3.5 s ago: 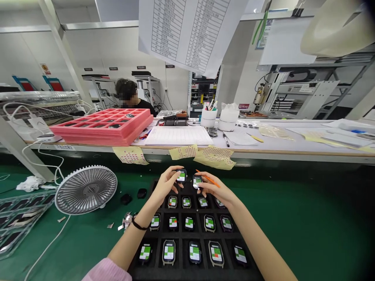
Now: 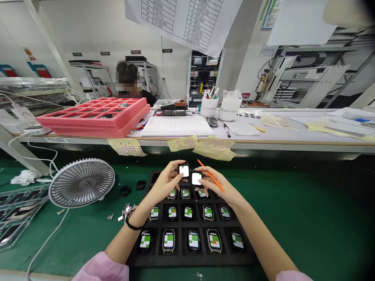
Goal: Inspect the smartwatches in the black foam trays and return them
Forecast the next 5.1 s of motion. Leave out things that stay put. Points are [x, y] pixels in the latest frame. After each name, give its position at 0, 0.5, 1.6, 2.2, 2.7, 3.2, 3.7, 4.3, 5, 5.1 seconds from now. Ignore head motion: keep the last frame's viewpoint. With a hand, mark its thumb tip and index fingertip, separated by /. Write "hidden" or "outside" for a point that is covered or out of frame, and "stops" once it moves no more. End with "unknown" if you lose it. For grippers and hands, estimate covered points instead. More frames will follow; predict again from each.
orange stick tool: [210, 175] [211, 175] [212, 175] [211, 175] [208, 177] [212, 173] [211, 174] [207, 181] [208, 185] [209, 186]
black smartwatch: [184, 170] [181, 174] [180, 178] [183, 171] [178, 174] [182, 168] [187, 175] [189, 183] [192, 193] [192, 193]
black smartwatch: [196, 178] [200, 181] [203, 182] [200, 179] [197, 181] [200, 177] [198, 177] [195, 181] [199, 189] [199, 189]
left hand: [186, 172]/[186, 162] [184, 170]/[183, 168] [185, 169]/[183, 172] [186, 174]/[185, 164] [185, 169]/[182, 170] [185, 173]/[184, 161] [191, 185]/[189, 168] [188, 188]/[196, 174] [190, 197]/[202, 182] [190, 197]/[202, 182]
right hand: [199, 180]/[195, 172] [199, 176]/[196, 175] [199, 174]/[198, 177] [196, 186]/[196, 174] [195, 184]/[193, 175] [200, 176]/[197, 170] [201, 172]/[195, 171] [194, 185]/[190, 170] [199, 198]/[192, 182] [197, 200]/[190, 183]

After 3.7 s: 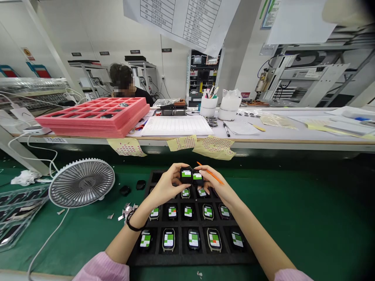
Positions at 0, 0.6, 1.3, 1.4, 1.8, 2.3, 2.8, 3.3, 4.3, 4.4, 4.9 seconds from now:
orange stick tool: [210, 173] [207, 180] [208, 184] [209, 185] [209, 179] [246, 204] [248, 206] [247, 209] [246, 198] [228, 183] [214, 185]
black smartwatch: [186, 175] [189, 183] [192, 192] [192, 192] [191, 190] [189, 189] [190, 190] [190, 188] [190, 186] [189, 183] [191, 182]
black smartwatch: [198, 176] [195, 180] [199, 189] [199, 189] [198, 189] [196, 187] [197, 187] [197, 187] [198, 184] [196, 183] [199, 180]
left hand: [191, 185]/[189, 168] [187, 187]/[196, 174] [190, 196]/[202, 182] [190, 196]/[202, 182] [190, 195]/[201, 179] [185, 195]/[197, 177] [185, 196]/[197, 177] [187, 195]/[197, 176] [191, 193]/[197, 174] [189, 190]/[195, 174] [198, 190]/[196, 171]
right hand: [200, 172]/[194, 171] [194, 184]/[190, 170] [199, 197]/[191, 181] [197, 199]/[190, 183] [201, 180]/[193, 170] [244, 192]/[217, 201] [245, 191]/[219, 202] [240, 193]/[215, 201] [240, 186]/[218, 196] [214, 178]/[213, 186] [195, 183]/[210, 185]

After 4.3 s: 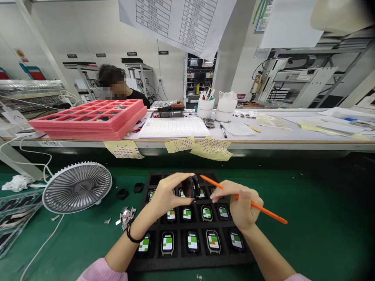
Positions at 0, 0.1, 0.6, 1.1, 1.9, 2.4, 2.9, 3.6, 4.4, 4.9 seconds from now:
orange stick tool: [243, 199] [226, 184] [212, 187] [210, 184] [207, 175] [188, 177] [175, 189] [169, 192] [199, 174] [205, 175]
black smartwatch: [188, 188] [187, 185] [189, 184] [189, 182] [166, 162] [164, 176] [155, 181] [155, 181] hidden hidden
black smartwatch: [196, 186] [194, 184] [196, 181] [197, 181] [195, 175] [182, 178] [169, 180] [169, 180] hidden hidden
gold-cased smartwatch: [151, 194] [151, 194] [151, 194] [151, 194] [151, 194] [151, 194] [154, 199] [152, 200] [173, 181] [178, 173]
gold-cased smartwatch: hidden hidden hidden hidden [170, 194] [170, 194] [170, 195] [167, 195] [187, 179] [193, 180]
left hand: [190, 195]/[195, 176] [187, 192]/[193, 175] [196, 192]/[194, 173] [195, 190]/[192, 174] [170, 166]/[166, 160] [164, 176]/[166, 175] [158, 190]/[153, 191] [160, 202]/[159, 189] [177, 171]/[179, 167] [181, 171]/[181, 167]
right hand: [237, 187]/[216, 197] [212, 180]/[211, 188] [193, 185]/[208, 187] [193, 184]/[208, 187] [197, 171]/[206, 177] [181, 172]/[186, 175] [169, 188]/[171, 190] [161, 192]/[162, 192] [188, 182]/[186, 172] [194, 174]/[191, 174]

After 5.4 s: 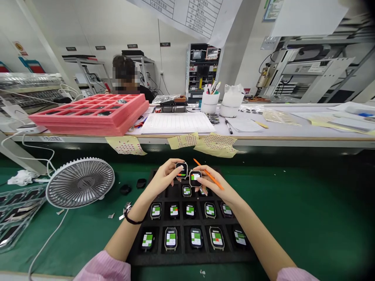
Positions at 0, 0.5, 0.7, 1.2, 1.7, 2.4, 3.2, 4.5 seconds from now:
left hand: [184, 166]/[184, 163] [183, 167]/[185, 164] [184, 168]/[186, 164] [182, 166]/[186, 163] [185, 172]/[184, 162] [183, 168]/[184, 162] [184, 167]/[186, 167] [189, 179]/[186, 168]

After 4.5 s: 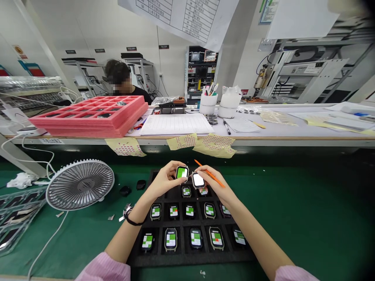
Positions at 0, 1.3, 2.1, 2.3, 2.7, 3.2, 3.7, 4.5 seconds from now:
gold-cased smartwatch: [182, 173] [182, 172] [179, 175] [179, 174] [178, 174] [177, 172] [178, 170] [190, 179]
left hand: [188, 179]/[185, 168] [186, 172]/[185, 166] [185, 168]/[182, 170] [184, 167]/[182, 169] [183, 166]/[181, 168] [181, 166]/[180, 167] [183, 169]/[181, 164] [193, 186]/[193, 171]
right hand: [198, 172]/[196, 174] [196, 180]/[193, 173] [196, 177]/[196, 175] [195, 182]/[194, 173] [197, 178]/[193, 171] [197, 178]/[194, 170] [202, 171]/[197, 169] [199, 172]/[193, 169]

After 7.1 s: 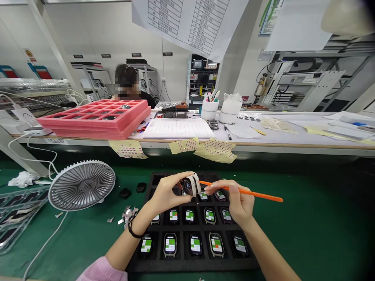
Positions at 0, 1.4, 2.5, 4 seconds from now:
orange stick tool: [239, 191] [220, 186] [217, 180] [209, 188]
gold-cased smartwatch: [189, 186] [191, 186] [186, 177] [193, 179]
gold-cased smartwatch: [196, 183] [199, 184] [202, 178] [204, 184]
left hand: [185, 193]/[194, 174] [188, 192]/[196, 177] [189, 183]/[188, 168] [199, 179]/[199, 176]
right hand: [229, 186]/[210, 188] [203, 183]/[213, 187] [205, 175]/[212, 181] [203, 184]/[204, 187]

